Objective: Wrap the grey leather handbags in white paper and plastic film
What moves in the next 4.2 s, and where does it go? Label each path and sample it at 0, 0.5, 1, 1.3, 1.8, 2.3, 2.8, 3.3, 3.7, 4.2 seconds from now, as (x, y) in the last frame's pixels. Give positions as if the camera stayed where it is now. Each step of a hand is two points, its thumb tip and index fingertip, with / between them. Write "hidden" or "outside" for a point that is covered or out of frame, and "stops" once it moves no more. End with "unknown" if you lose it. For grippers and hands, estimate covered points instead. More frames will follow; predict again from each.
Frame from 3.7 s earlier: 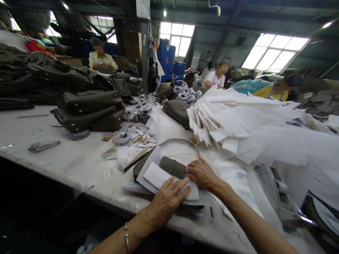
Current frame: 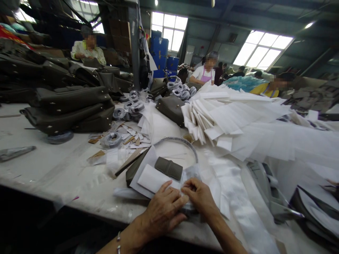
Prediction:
translucent white wrapping strip: (188, 185) (187, 189) (188, 190) (188, 190) (187, 190) (189, 192) (191, 193) (189, 196) (187, 193) (189, 184)
left hand: (185, 216)/(186, 203) (183, 212)/(187, 204) (184, 209)/(188, 202) (185, 212)/(189, 201) (183, 210)/(187, 201) (185, 220)/(186, 206) (186, 218)/(185, 206) (185, 218)/(186, 207) (185, 218)/(185, 206) (179, 209)/(185, 199)
right hand: (185, 188)/(185, 190) (189, 178)/(190, 177) (317, 210)/(313, 217) (293, 197)/(290, 201) (300, 226)/(306, 235) (206, 194)/(208, 197) (181, 186)/(174, 174) (184, 178)/(184, 179) (184, 178)/(184, 181) (172, 203)/(171, 184)

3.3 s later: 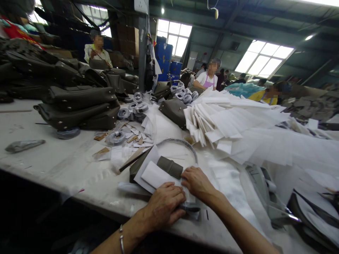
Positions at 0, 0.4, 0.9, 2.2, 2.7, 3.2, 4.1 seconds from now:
grey leather handbag with white padding: (163, 178) (163, 178) (163, 179) (172, 180) (174, 181) (175, 178) (176, 179)
translucent white wrapping strip: (189, 195) (187, 192) (190, 183) (197, 182) stops
left hand: (185, 215)/(186, 204) (185, 215)/(185, 204) (179, 205)/(185, 197) (152, 193)/(161, 186) (154, 203)/(162, 189) (151, 191)/(162, 182) (148, 189)/(159, 184)
right hand: (185, 178)/(184, 179) (184, 177)/(184, 181) (173, 199)/(173, 181) (173, 194)/(163, 183) (173, 198)/(164, 185) (156, 199)/(162, 178) (227, 197)/(224, 196)

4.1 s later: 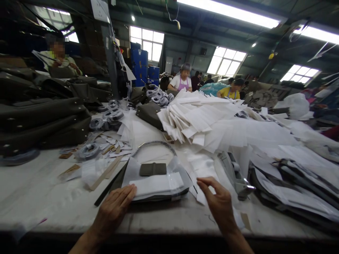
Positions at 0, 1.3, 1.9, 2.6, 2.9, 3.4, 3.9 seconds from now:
grey leather handbag with white padding: (154, 181) (151, 184) (145, 187) (141, 187) (141, 186) (147, 186) (147, 182)
translucent white wrapping strip: hidden (203, 179) (119, 195) (122, 182) (123, 180) (128, 181) (126, 195)
left hand: (124, 199)/(136, 190) (127, 200)/(136, 192) (124, 203)/(133, 191) (126, 201)/(133, 192) (126, 201)/(133, 193) (123, 202)/(130, 189) (122, 200)/(128, 188)
right hand: (196, 185)/(195, 185) (200, 193)/(205, 200) (139, 164)/(143, 165) (125, 174)/(118, 169) (124, 168)/(118, 170) (133, 190)/(129, 195) (130, 202)/(123, 206)

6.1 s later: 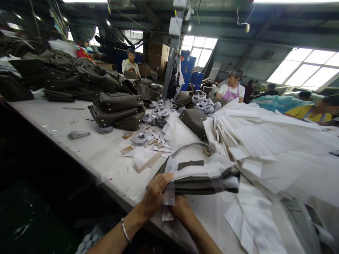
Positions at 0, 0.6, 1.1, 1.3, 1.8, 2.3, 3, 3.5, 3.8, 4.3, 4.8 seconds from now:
grey leather handbag with white padding: (192, 176) (199, 195) (201, 195) (201, 194) (201, 196) (201, 197) (201, 198) (203, 197) (203, 198) (202, 199) (202, 196)
translucent white wrapping strip: (169, 187) (179, 198) (180, 200) (178, 203) (179, 204) (179, 205) (179, 202) (180, 202) (180, 203) (182, 196) (183, 191)
left hand: (169, 185)/(174, 176) (176, 198)/(186, 196) (177, 197)/(187, 192) (178, 197)/(188, 192) (179, 199)/(188, 195) (177, 199)/(187, 196) (182, 202)/(185, 198) (183, 199)/(190, 195) (183, 199)/(189, 196) (175, 201)/(182, 189) (182, 192)/(183, 183)
right hand: (165, 193)/(162, 199) (174, 213)/(174, 225) (171, 224)/(170, 236) (166, 232)/(169, 249) (183, 173)/(180, 172) (186, 194)/(184, 191) (174, 239)/(170, 227) (177, 234)/(171, 238) (176, 242)/(170, 245) (185, 190)/(183, 193) (183, 189)/(184, 194)

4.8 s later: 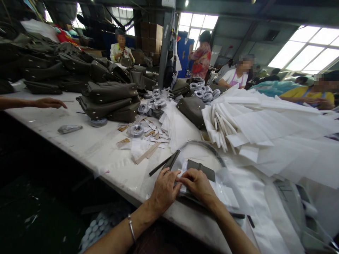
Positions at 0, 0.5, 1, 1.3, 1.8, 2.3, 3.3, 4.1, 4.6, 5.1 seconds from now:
left hand: (180, 181)/(181, 173) (182, 192)/(186, 187) (180, 192)/(186, 186) (181, 191)/(186, 186) (177, 191)/(186, 185) (174, 191)/(186, 185) (177, 193)/(186, 185) (180, 194)/(186, 184) (179, 193)/(186, 184) (185, 185)/(185, 181)
right hand: (181, 178)/(182, 182) (183, 178)/(183, 180) (269, 191)/(267, 189) outside outside (290, 231)/(296, 240) (185, 170)/(185, 169) (182, 183)/(179, 178) (181, 172)/(183, 172) (191, 172)/(189, 174)

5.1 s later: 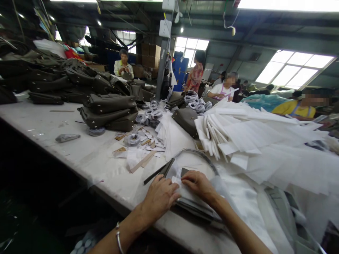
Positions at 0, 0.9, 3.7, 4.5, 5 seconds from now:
grey leather handbag with white padding: (189, 193) (174, 203) stops
translucent white wrapping strip: (176, 181) (163, 203) stops
small hang tag on a string: hidden (143, 147) (120, 139) (144, 173) (162, 184)
left hand: (178, 194)/(178, 190) (143, 150)/(144, 149) (113, 132)/(123, 134) (155, 145)/(158, 136) (169, 168)/(175, 156)
right hand: (185, 180)/(183, 182) (196, 197)/(193, 194) unknown

